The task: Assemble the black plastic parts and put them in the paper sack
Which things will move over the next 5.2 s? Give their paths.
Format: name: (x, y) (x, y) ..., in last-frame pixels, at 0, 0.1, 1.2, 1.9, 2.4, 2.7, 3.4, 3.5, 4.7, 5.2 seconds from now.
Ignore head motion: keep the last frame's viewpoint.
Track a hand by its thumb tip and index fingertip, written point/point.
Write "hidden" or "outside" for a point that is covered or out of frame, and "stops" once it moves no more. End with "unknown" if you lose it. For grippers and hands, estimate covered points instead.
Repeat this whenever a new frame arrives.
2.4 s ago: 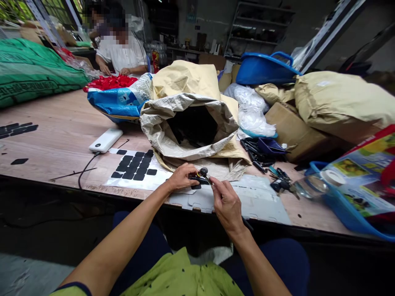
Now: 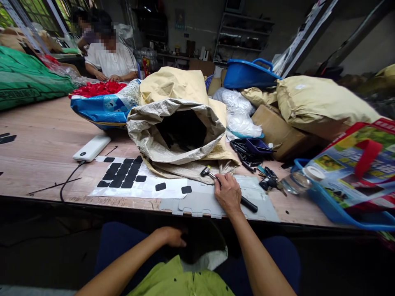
small mallet with black handle: (228, 188) (227, 189) (228, 189) (213, 196) (215, 199) (220, 195) (228, 189) stops
right hand: (211, 181)/(210, 177) (211, 181)/(210, 176) (211, 181)/(210, 178) (197, 188)/(193, 182) (201, 190)/(196, 185) (206, 186)/(202, 181) (211, 180)/(211, 177) stops

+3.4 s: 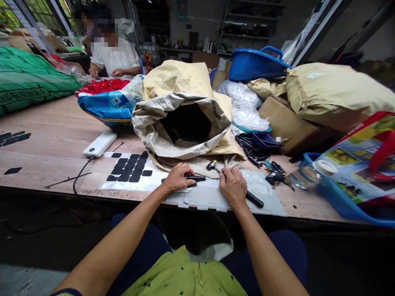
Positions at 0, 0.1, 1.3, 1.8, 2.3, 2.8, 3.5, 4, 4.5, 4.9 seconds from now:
small mallet with black handle: (233, 183) (233, 184) (234, 184) (233, 184) (233, 183) (222, 193) (221, 198) (233, 185) stops
long black plastic part: hidden hidden hidden hidden (192, 176) (192, 178) (191, 177) (192, 178) (192, 177) (204, 255)
left hand: (188, 182)/(187, 178) (190, 182)/(190, 178) (178, 140)/(178, 138) (180, 144)/(178, 142) (188, 181)/(187, 176) (189, 181)/(188, 177) (189, 181)/(188, 177) (188, 183)/(187, 177) (189, 182)/(189, 176) (198, 259)/(201, 248)
right hand: (216, 175)/(216, 172) (216, 175)/(216, 172) (217, 175)/(216, 172) (216, 175)/(216, 173) (217, 175)/(216, 172) (208, 181)/(203, 177) (207, 186)/(202, 182) (217, 175)/(216, 172) stops

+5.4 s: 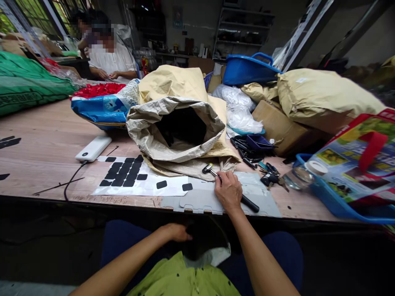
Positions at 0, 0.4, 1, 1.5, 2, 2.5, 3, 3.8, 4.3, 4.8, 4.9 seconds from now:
small mallet with black handle: (228, 187) (229, 188) (229, 187) (229, 188) (229, 187) (216, 197) (217, 196) (226, 188) stops
long black plastic part: hidden hidden hidden (191, 181) (190, 180) (188, 178) (189, 179) (188, 181) (205, 225) hidden hidden
left hand: (187, 245)/(192, 230) (175, 146)/(175, 146) (175, 149)/(170, 145) (189, 185)/(190, 181) (186, 185)/(188, 180) (186, 184)/(186, 180) (185, 184)/(186, 180) (183, 186)/(185, 180) (199, 233)/(202, 226) (183, 240)/(188, 229) (184, 256)/(188, 243)
right hand: (213, 179)/(212, 175) (213, 178)/(212, 175) (212, 178)/(212, 175) (212, 179)/(212, 175) (213, 178)/(212, 175) (200, 186)/(196, 179) (201, 188)/(197, 179) (210, 179)/(209, 175) stops

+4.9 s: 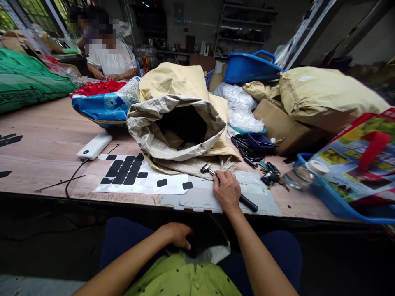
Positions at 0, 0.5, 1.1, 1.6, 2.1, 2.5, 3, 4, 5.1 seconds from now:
small mallet with black handle: (227, 187) (228, 187) (228, 187) (222, 190) (210, 195) (216, 196) (227, 184) stops
left hand: (184, 253)/(188, 241) (178, 144)/(173, 145) (187, 181)/(186, 178) (185, 181)/(186, 177) (184, 181)/(184, 180) (183, 181)/(186, 177) (182, 182)/(183, 178) (187, 237)/(188, 230) unknown
right hand: (210, 178)/(210, 174) (210, 177)/(210, 174) (210, 178)/(210, 174) (208, 180)/(204, 175) (197, 186)/(193, 180) (202, 185)/(199, 179) (212, 175)/(210, 170) stops

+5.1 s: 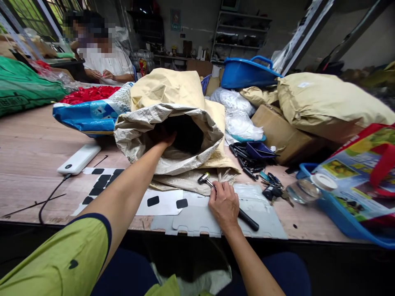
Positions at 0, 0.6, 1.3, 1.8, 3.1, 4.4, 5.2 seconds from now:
small mallet with black handle: (226, 201) (226, 200) (226, 200) (216, 211) (227, 204) stops
right hand: (209, 190)/(208, 185) (208, 190)/(208, 185) (207, 190)/(207, 183) (198, 198)/(195, 192) (208, 192)/(207, 187) stops

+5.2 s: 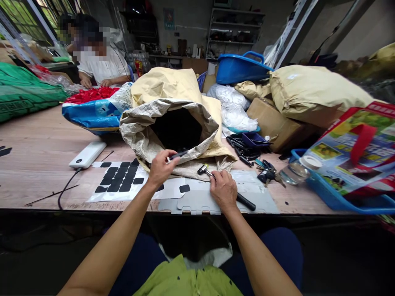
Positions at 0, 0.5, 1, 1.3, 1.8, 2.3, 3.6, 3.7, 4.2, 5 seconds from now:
small mallet with black handle: (225, 187) (225, 186) (211, 193) (207, 195) (217, 190) (226, 186) stops
long black plastic part: (177, 155) (188, 179) (186, 177) (183, 177) (188, 178) (188, 179) hidden hidden hidden hidden
left hand: (172, 159)/(171, 156) (181, 182)/(181, 178) stops
right hand: (207, 178)/(207, 175) (207, 178)/(207, 174) (195, 183)/(192, 179) (192, 185)/(189, 180) (201, 180)/(199, 176) (209, 176)/(209, 173) stops

